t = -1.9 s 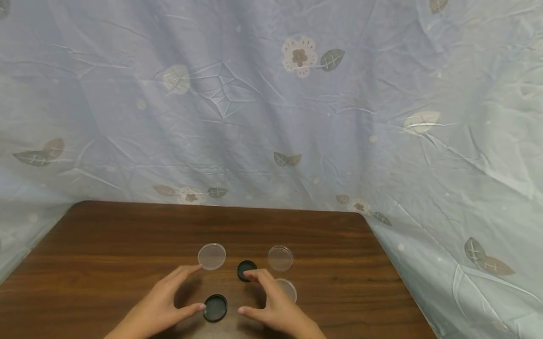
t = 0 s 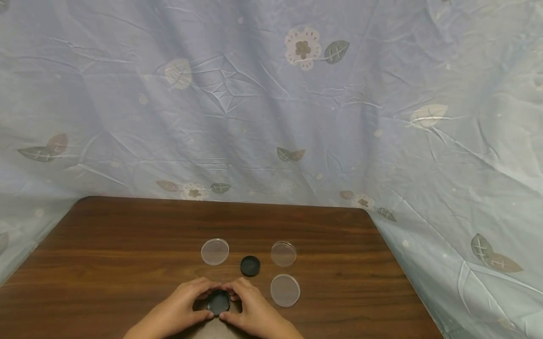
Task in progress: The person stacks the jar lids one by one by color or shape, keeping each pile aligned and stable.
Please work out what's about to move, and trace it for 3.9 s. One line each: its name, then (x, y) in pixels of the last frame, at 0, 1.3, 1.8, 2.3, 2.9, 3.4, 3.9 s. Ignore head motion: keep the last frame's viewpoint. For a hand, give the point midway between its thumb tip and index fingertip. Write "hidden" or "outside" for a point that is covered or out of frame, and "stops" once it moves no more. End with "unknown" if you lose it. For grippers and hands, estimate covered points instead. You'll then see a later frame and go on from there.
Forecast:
black jar lid: (218, 302) (216, 305) (211, 315) (206, 325) (199, 328) stops
left hand: (221, 300) (218, 304) (213, 314) (206, 323) (197, 325) stops
right hand: (220, 302) (217, 304) (213, 314) (209, 323) (201, 326) stops

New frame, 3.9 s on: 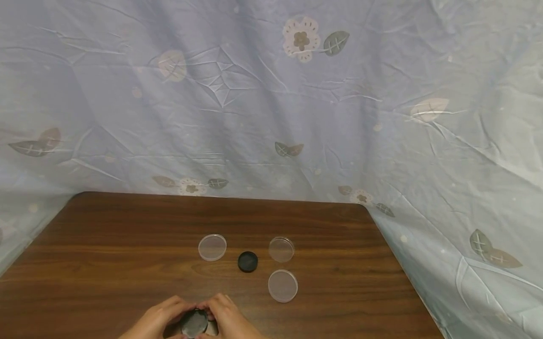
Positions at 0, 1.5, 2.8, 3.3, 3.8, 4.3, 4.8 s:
left hand: (194, 320) (200, 303) (242, 258) (243, 259) stops
right hand: (197, 321) (210, 306) (253, 259) (251, 261) stops

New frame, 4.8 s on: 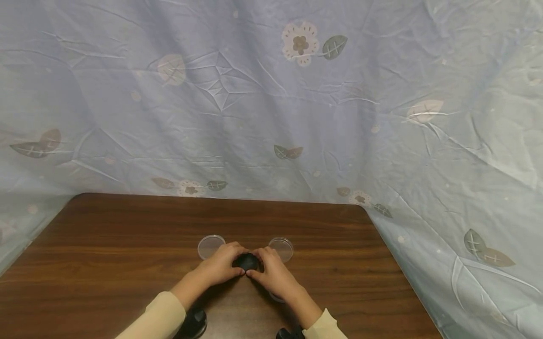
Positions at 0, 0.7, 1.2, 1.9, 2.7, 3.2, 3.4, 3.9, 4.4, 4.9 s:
black jar lid: (247, 262) (244, 261) (239, 264) (230, 282) (215, 304) (205, 309) (202, 311) (197, 318) (195, 324) (194, 324)
left hand: (246, 261) (243, 260) (240, 263) (231, 282) (217, 302) (205, 305) (202, 310) (196, 317) (194, 322) (194, 323)
right hand: (248, 263) (245, 261) (241, 264) (232, 283) (216, 303) (205, 308) (203, 311) (198, 316) (198, 322) (196, 323)

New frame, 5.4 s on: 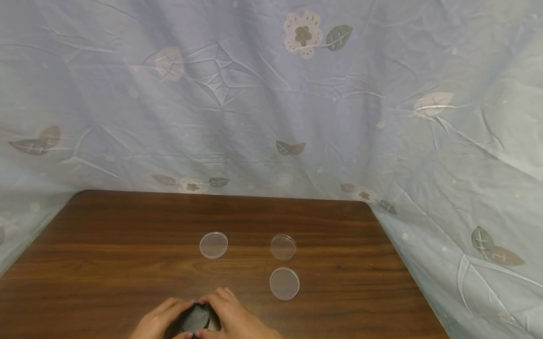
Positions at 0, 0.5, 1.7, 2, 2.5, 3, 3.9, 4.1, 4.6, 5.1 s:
left hand: (195, 316) (194, 316) (195, 316) (195, 315) (197, 315) (193, 305) (191, 253) (195, 250) (202, 246) (208, 245)
right hand: (197, 317) (197, 318) (197, 317) (198, 316) (197, 315) (205, 305) (234, 254) (233, 249) (226, 246) (220, 246)

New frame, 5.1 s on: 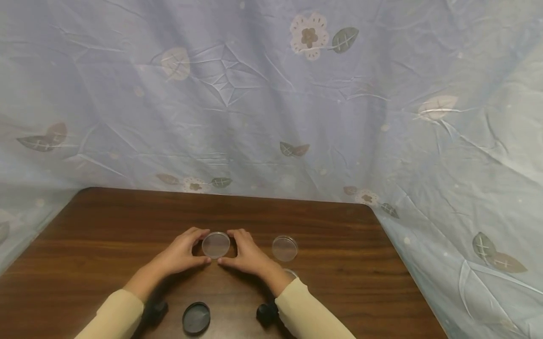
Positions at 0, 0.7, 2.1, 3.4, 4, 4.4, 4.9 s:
clear plastic lid: (216, 245) (216, 246) (220, 249) (233, 280) (248, 294) (253, 301) (259, 310)
left hand: (211, 245) (214, 244) (215, 247) (230, 279) (246, 291) (251, 298) (257, 305)
right hand: (222, 245) (221, 245) (224, 249) (238, 281) (250, 294) (257, 301) (262, 310)

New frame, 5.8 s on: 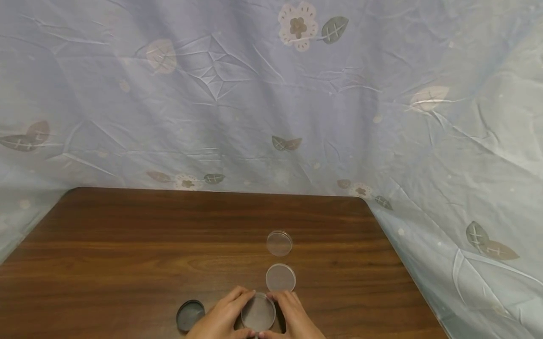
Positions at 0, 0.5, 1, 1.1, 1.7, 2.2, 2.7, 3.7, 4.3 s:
left hand: (256, 309) (256, 310) (256, 310) (256, 311) (257, 310) (259, 303) (269, 284) (275, 280) (276, 280)
right hand: (261, 313) (260, 313) (260, 314) (261, 313) (261, 313) (270, 306) (285, 281) stops

